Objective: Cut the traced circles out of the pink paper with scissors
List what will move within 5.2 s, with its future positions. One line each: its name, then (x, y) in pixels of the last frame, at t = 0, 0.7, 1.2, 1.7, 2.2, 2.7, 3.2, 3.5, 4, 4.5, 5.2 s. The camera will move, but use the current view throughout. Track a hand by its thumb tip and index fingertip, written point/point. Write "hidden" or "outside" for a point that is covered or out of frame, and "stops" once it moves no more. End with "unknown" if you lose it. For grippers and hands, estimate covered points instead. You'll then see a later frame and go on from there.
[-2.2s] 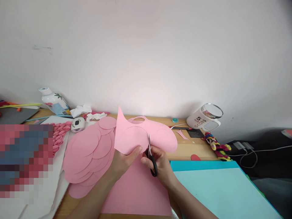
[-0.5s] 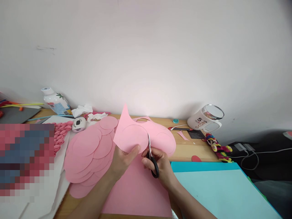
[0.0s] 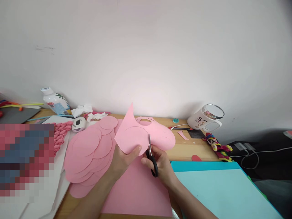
left hand: (139, 145)/(138, 136) (139, 145)/(138, 138) (139, 144)/(138, 140) (138, 144)/(137, 141) (140, 144)/(137, 143) (142, 147)/(139, 140) (142, 147)/(138, 139) (142, 146)/(139, 140) (140, 146)/(138, 143) (139, 145)/(138, 142) (138, 144)/(137, 141)
right hand: (140, 162)/(147, 158) (141, 162)/(145, 159) (142, 158)/(145, 159) (142, 158)/(145, 160) (140, 159)/(144, 164) (141, 161)/(145, 158) (141, 162)/(142, 157) (141, 161)/(146, 159) (142, 160)/(145, 159) (142, 158)/(145, 161) (142, 159)/(145, 163)

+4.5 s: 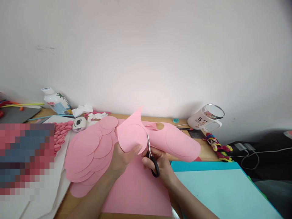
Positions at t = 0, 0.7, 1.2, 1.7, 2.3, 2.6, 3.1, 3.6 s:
left hand: (140, 145)/(138, 142) (138, 143)/(137, 141) (138, 143)/(137, 143) (144, 149)/(144, 139) (145, 149)/(144, 140) (143, 149)/(144, 143) (144, 149)/(145, 147) (144, 148)/(145, 149)

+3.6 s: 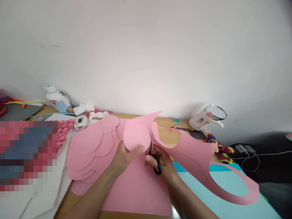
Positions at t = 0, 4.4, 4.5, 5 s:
black-handled scissors: (153, 154) (151, 164) (156, 165) (180, 148)
pink paper with traced circle: (137, 135) (119, 127) (122, 128) (131, 129)
pink paper offcut with holes: hidden (161, 146) (164, 147) (185, 141)
left hand: (146, 147)/(147, 148) (128, 133)/(128, 142) (130, 134)/(129, 144) (135, 137)/(134, 148)
right hand: (145, 157)/(148, 157) (151, 169)/(155, 163) (150, 175)/(151, 168) (199, 150)/(172, 126)

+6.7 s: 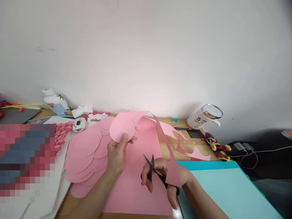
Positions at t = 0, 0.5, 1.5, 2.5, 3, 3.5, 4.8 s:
black-handled scissors: (158, 173) (204, 193) (153, 154) (153, 153) (153, 152) (153, 153) (152, 155)
pink paper with traced circle: (122, 128) (117, 127) (138, 137) stops
pink paper offcut with holes: (167, 133) (176, 137) stops
left hand: (128, 134)/(131, 137) (125, 134)/(128, 136) (144, 147)/(141, 158) (143, 146)/(138, 159) (142, 145)/(137, 157) (141, 144)/(136, 156) (145, 148)/(137, 160)
right hand: (192, 216)/(148, 188) outside/(154, 204) (148, 161)/(147, 156) (146, 158)/(150, 158) (145, 158)/(149, 159) (145, 158)/(149, 159) (143, 163)/(147, 156)

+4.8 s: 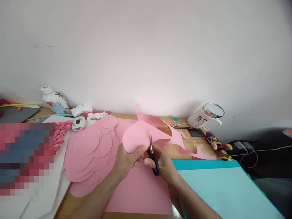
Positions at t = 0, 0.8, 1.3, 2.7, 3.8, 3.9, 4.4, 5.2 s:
left hand: (145, 147)/(137, 160) (143, 147)/(138, 158) (143, 146)/(136, 157) (143, 146)/(139, 155) (142, 146)/(135, 156) (143, 145)/(134, 156) (143, 146)/(139, 158) (145, 147)/(144, 155)
right hand: (143, 163)/(147, 156) (144, 158)/(149, 157) (143, 158)/(149, 159) (143, 161)/(150, 158) (143, 156)/(149, 159) (143, 157)/(149, 160) stops

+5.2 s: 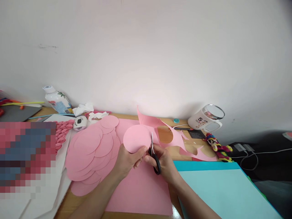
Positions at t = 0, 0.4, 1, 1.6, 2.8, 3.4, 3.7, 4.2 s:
left hand: (145, 147)/(144, 155) (144, 147)/(139, 157) (143, 146)/(136, 158) (144, 147)/(139, 155) (144, 146)/(136, 155) (145, 147)/(140, 153) stops

